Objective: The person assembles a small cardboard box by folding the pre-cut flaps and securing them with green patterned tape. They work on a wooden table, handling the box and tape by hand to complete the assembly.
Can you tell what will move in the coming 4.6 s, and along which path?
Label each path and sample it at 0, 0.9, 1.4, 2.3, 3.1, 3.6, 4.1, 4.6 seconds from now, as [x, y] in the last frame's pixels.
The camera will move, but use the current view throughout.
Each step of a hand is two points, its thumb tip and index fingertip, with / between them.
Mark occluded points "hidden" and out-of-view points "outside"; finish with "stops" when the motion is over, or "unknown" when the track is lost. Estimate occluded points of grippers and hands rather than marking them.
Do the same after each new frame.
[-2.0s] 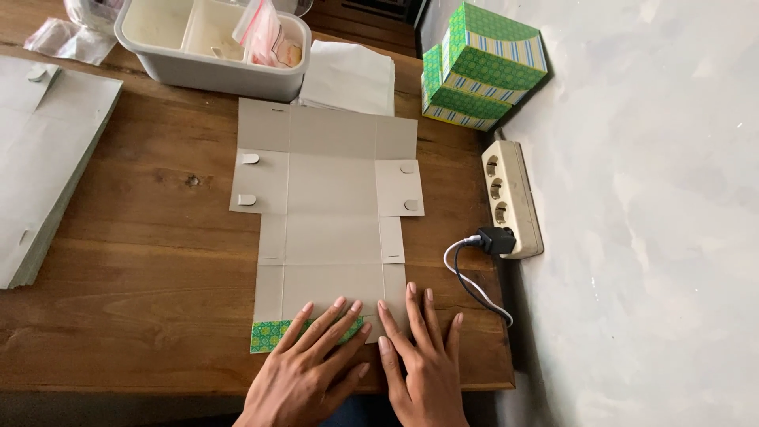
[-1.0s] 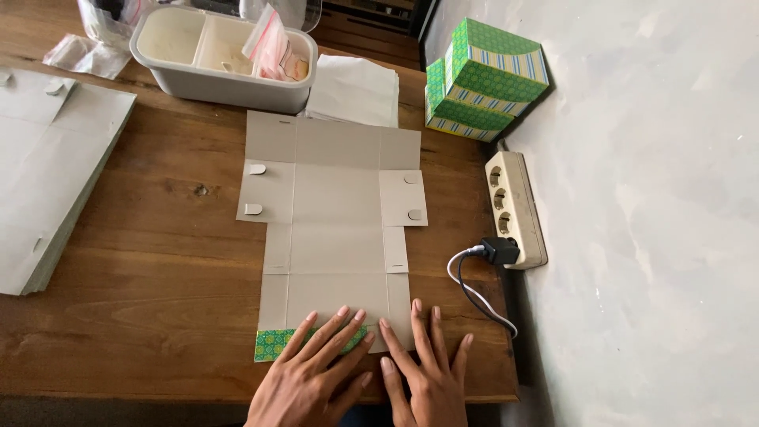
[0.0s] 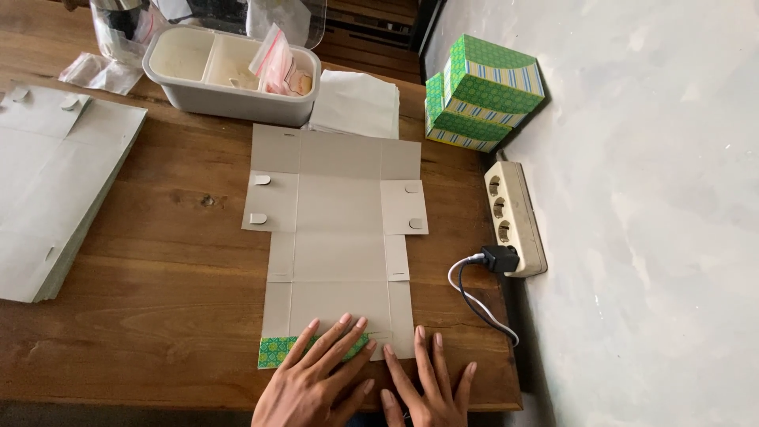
left hand: [371, 379]/[377, 340] [371, 380]/[377, 340] [368, 382]/[374, 338] [291, 364]/[284, 328] [298, 390]/[291, 357] [300, 381]/[291, 333] [308, 382]/[289, 338] [312, 396]/[289, 344]
right hand: [384, 390]/[386, 347] [380, 381]/[386, 338] [367, 376]/[379, 336] [328, 367]/[335, 322] [307, 385]/[300, 346] [310, 375]/[300, 341] [306, 379]/[298, 341] [311, 377]/[301, 342]

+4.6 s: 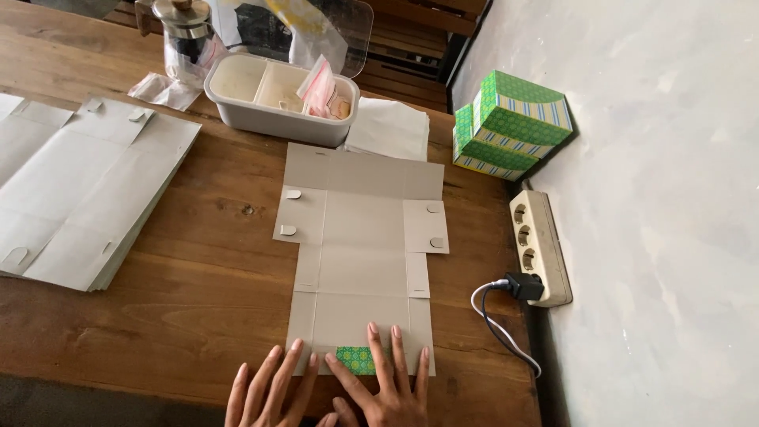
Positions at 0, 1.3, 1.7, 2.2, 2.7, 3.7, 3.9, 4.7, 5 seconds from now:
green patterned cardboard box blank: [363, 257] [362, 256] [363, 258] [365, 265] [360, 272] [362, 266] stops
left hand: [335, 408]/[316, 355] [329, 402]/[316, 356] [336, 376]/[316, 344] [298, 390]/[316, 375] [315, 404]/[310, 414] [394, 375]/[402, 287] [415, 347]/[402, 295] [406, 341]/[402, 294] [404, 348]/[406, 294]
right hand: [336, 389]/[328, 354] [332, 389]/[327, 352] [360, 389]/[378, 341] [447, 379]/[436, 361] [462, 368]/[437, 352] [441, 380]/[423, 361] [426, 383]/[413, 359] [435, 366]/[412, 345] [408, 371]/[409, 359]

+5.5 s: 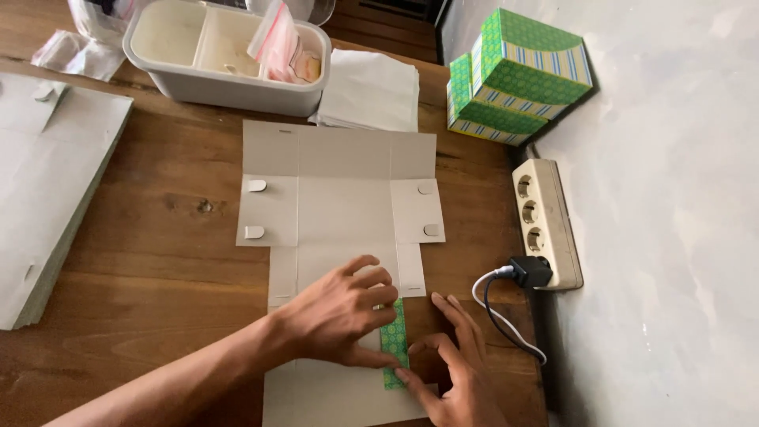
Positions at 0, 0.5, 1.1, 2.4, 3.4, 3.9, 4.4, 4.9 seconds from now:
left hand: [403, 366]/[381, 320] [404, 361]/[365, 334] [394, 364]/[368, 328] [395, 364]/[367, 328] [391, 369]/[359, 332] [391, 357]/[377, 320] [392, 367]/[359, 332] [388, 366]/[368, 330]
right hand: [399, 370]/[413, 357] [395, 351]/[397, 299] [385, 370]/[397, 320] [394, 339]/[396, 288] [402, 399]/[405, 350] [394, 341]/[391, 292] [401, 411]/[403, 360] [394, 383]/[397, 332]

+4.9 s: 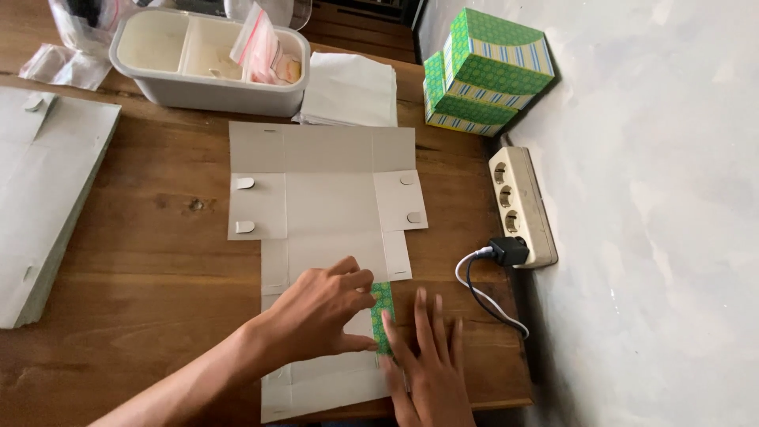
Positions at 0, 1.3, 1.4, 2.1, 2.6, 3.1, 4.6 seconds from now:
left hand: [377, 347]/[356, 314] [324, 400]/[289, 328] [332, 398]/[301, 328] [296, 344]/[299, 312] [305, 338]/[295, 294] [314, 395]/[292, 343] [327, 367]/[292, 320]
right hand: [383, 361]/[384, 313] [336, 344]/[360, 294] [338, 345]/[357, 296] [315, 365]/[306, 318] stops

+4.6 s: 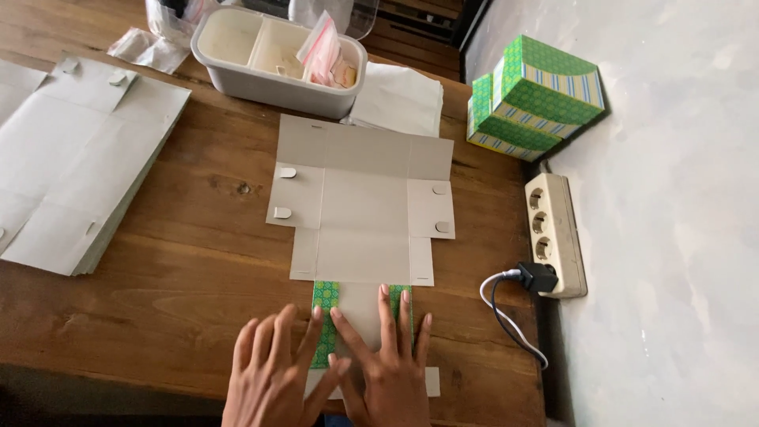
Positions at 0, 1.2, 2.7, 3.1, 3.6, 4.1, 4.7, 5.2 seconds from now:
green patterned cardboard box blank: [362, 251] [365, 250] [363, 251] [362, 253] [363, 252] [364, 255] [361, 268] [348, 312]
left hand: [345, 361]/[318, 310] [343, 332]/[325, 287] [334, 340]/[324, 286] [336, 372]/[317, 316] [328, 407]/[314, 348] [327, 339]/[323, 289] [334, 375]/[327, 299] [298, 396]/[316, 380]
right hand: [335, 358]/[334, 310] [334, 355]/[334, 308] [330, 355]/[331, 311] [333, 354]/[335, 308] [331, 356]/[333, 309] [330, 358]/[331, 313] [356, 374]/[374, 324] [485, 421]/[431, 385]

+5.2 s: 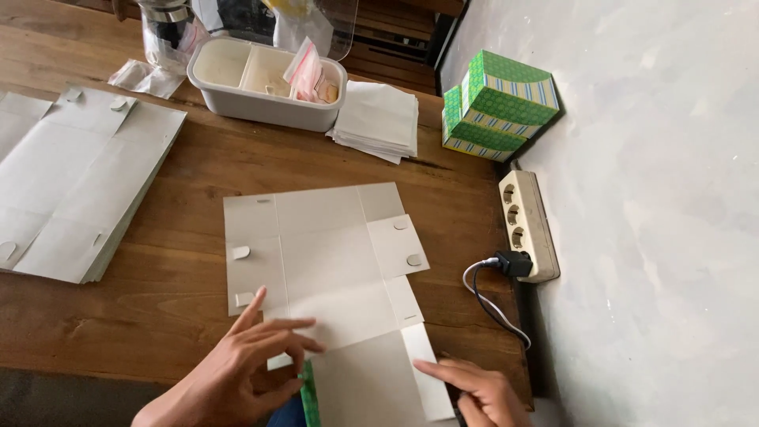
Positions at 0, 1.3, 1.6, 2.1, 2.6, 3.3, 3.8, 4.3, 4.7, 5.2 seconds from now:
green patterned cardboard box blank: [339, 301] [362, 315] [343, 319] [339, 294] [342, 283] [341, 289] stops
left hand: [297, 379]/[313, 361] [299, 350]/[295, 275] [304, 277]/[265, 213] [383, 288]/[375, 235] [382, 268]/[376, 217] [380, 274]/[376, 230] stops
right hand: [472, 394]/[420, 364] [467, 288]/[452, 253] [402, 255]/[397, 249] [379, 236]/[401, 242] [381, 239]/[384, 235] [388, 225]/[391, 192] [381, 266]/[398, 197] [383, 263]/[392, 200] [388, 228]/[392, 198] [387, 237]/[390, 200]

